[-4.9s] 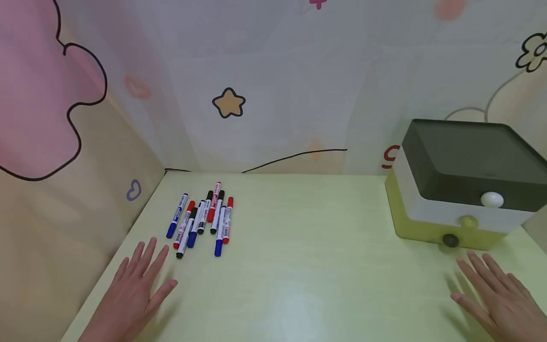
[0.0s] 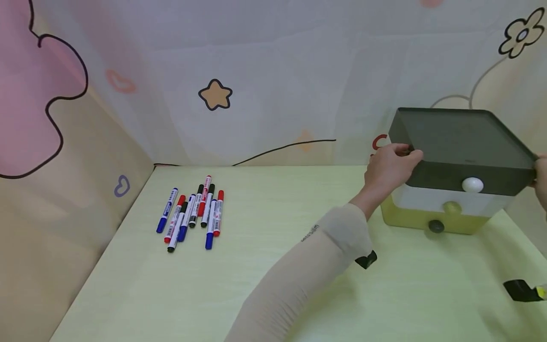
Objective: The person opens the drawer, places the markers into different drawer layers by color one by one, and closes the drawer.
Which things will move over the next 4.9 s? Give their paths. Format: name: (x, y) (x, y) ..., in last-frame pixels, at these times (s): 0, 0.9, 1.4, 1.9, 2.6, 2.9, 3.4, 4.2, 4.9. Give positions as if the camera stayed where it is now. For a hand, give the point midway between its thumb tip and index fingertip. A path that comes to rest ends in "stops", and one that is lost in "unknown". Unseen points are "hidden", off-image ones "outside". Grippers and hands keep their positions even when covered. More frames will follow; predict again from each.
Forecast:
three-tier drawer box: (457, 173) (437, 175) (425, 178) (416, 180) (404, 182) (397, 184) (388, 186) (378, 187) (362, 188)
dark green drawer with white knob: (470, 179) (448, 183) (433, 186) (424, 189) (412, 191) (405, 194) (394, 196) (383, 199) (366, 201)
left hand: (409, 152) (390, 154) (377, 158) (367, 161) (356, 164) (350, 166) (340, 169) (329, 172) (313, 173)

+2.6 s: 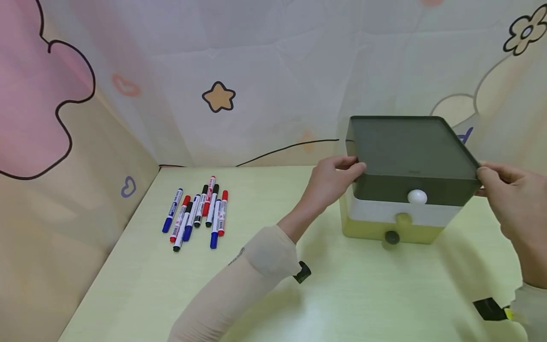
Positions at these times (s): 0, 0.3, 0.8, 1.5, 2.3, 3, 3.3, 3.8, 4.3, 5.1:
three-tier drawer box: (407, 181) (400, 182) (391, 185) (381, 186) (365, 188) (349, 188) (341, 187) (332, 186) (323, 185) (320, 183)
dark green drawer with white knob: (415, 190) (408, 193) (397, 195) (386, 198) (369, 200) (351, 199) (343, 198) (334, 198) (324, 196) (321, 195)
left hand: (359, 163) (353, 165) (343, 168) (332, 171) (315, 172) (300, 173) (293, 172) (284, 170) (276, 170) (273, 170)
right hand: (466, 169) (459, 170) (448, 171) (440, 175) (422, 176) (404, 175) (396, 174) (384, 171) (375, 170) (372, 169)

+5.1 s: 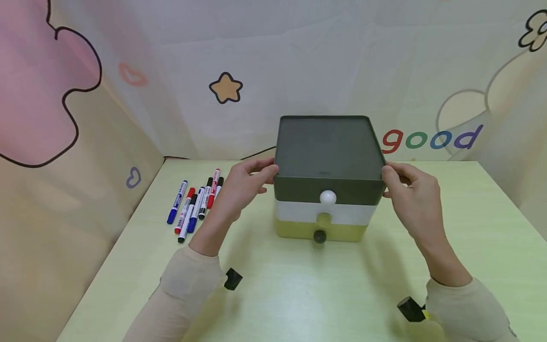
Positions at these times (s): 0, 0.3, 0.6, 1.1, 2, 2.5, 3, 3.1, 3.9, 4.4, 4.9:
dark green drawer with white knob: (328, 191) (328, 191) (329, 190) (329, 191) (329, 191) (329, 191) (330, 190) (330, 190) (330, 192) (331, 197) (332, 205)
left hand: (280, 164) (279, 164) (280, 164) (280, 164) (308, 191) (325, 198) (330, 196) (331, 196) (334, 198) (334, 205) (334, 215)

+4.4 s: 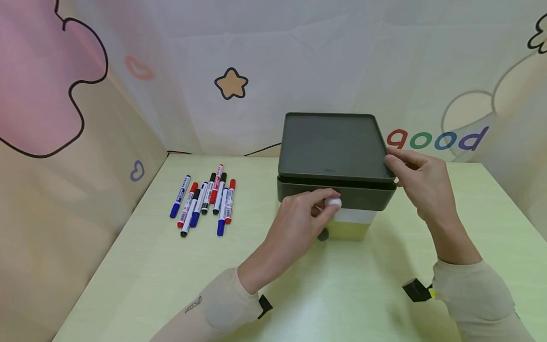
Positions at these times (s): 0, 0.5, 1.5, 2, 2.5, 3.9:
dark green drawer with white knob: (335, 195) (336, 202) (338, 217) (339, 222) (339, 226) (339, 230)
left hand: (338, 202) (338, 212) (342, 244) (344, 255) (345, 264) (346, 274)

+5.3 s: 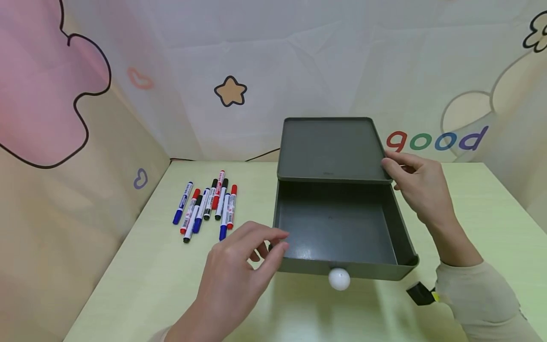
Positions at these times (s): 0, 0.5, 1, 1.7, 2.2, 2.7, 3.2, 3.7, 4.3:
red-capped marker: (232, 206) (232, 206) (232, 206) (232, 206) (232, 206) (236, 206) (239, 207) (241, 206) (244, 201)
left hand: (289, 239) (265, 208) (243, 187) (242, 190) (241, 194) (242, 198) (243, 206) (245, 206) (247, 202)

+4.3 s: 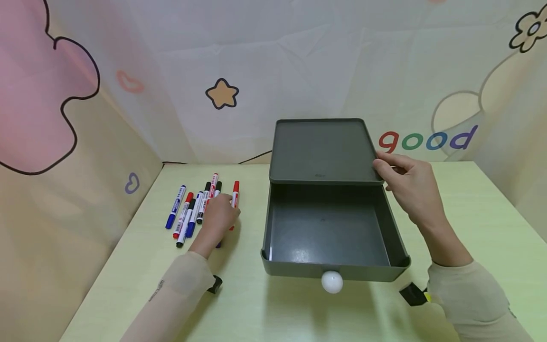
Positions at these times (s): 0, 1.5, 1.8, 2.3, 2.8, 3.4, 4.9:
red-capped marker: (234, 204) (232, 174) (242, 173) (250, 170) (265, 169) (291, 182) (319, 234)
left hand: (241, 204) (239, 175) (249, 176) (262, 173) (278, 176) (297, 188) (317, 233)

